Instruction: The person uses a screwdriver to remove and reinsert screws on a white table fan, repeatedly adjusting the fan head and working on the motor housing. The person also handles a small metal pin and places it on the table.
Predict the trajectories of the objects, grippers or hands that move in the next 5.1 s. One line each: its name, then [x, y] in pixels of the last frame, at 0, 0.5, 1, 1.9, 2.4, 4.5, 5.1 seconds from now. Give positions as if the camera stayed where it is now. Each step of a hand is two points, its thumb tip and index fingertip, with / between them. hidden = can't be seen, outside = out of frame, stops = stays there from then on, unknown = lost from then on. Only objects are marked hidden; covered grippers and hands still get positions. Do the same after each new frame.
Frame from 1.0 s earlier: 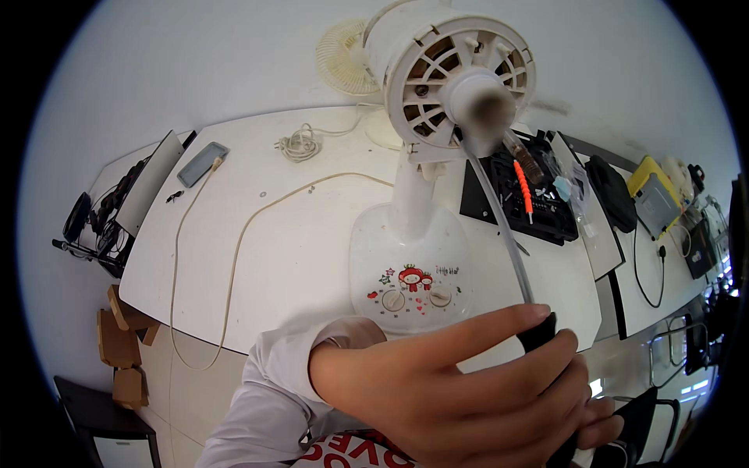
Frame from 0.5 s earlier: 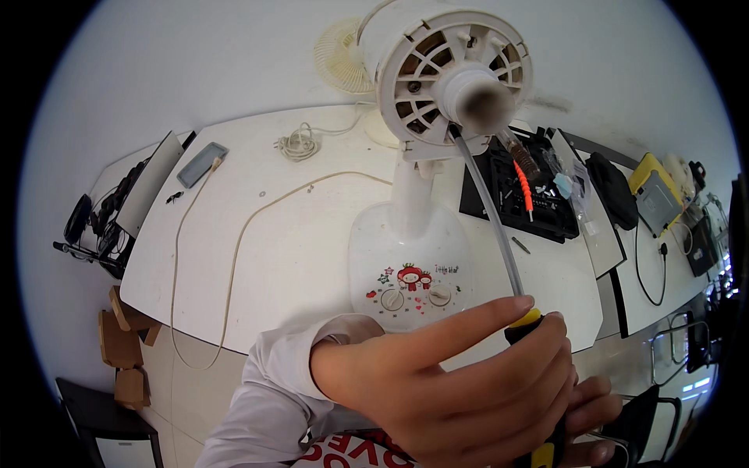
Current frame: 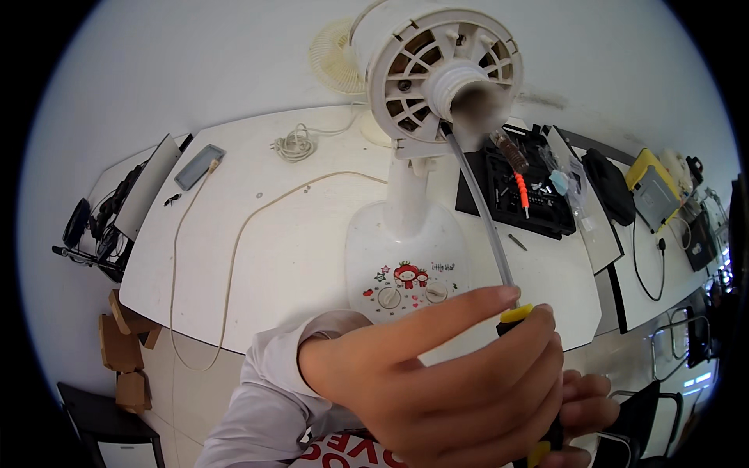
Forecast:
long screwdriver with black and yellow handle: [507, 276] [501, 263] [494, 269] [506, 267] [516, 257] [472, 288] [471, 290]
left hand: [531, 374]/[547, 374] [531, 370]/[544, 358] [517, 364]/[531, 348] [511, 359]/[534, 341] [521, 344]/[547, 326] [323, 163]/[334, 139] [361, 153]/[366, 125]
right hand: [497, 463]/outside outside [478, 459]/outside [474, 443]/outside [472, 449]/[505, 458] [460, 415]/[521, 423] [458, 444]/[525, 420]

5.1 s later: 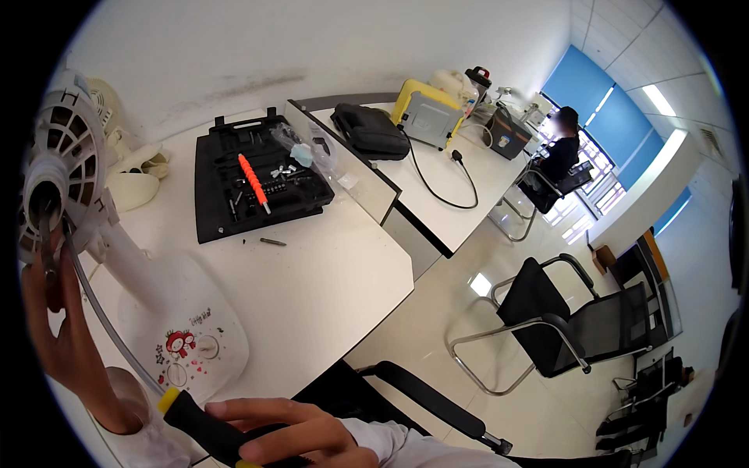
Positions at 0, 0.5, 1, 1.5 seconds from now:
long screwdriver with black and yellow handle: [151, 381] [223, 357] [212, 361] [278, 338]
left hand: [63, 267]/[52, 239] [89, 237]/[76, 217] [83, 243]/[59, 225] [76, 243]/[62, 231]
right hand: outside outside outside outside/[405, 447]

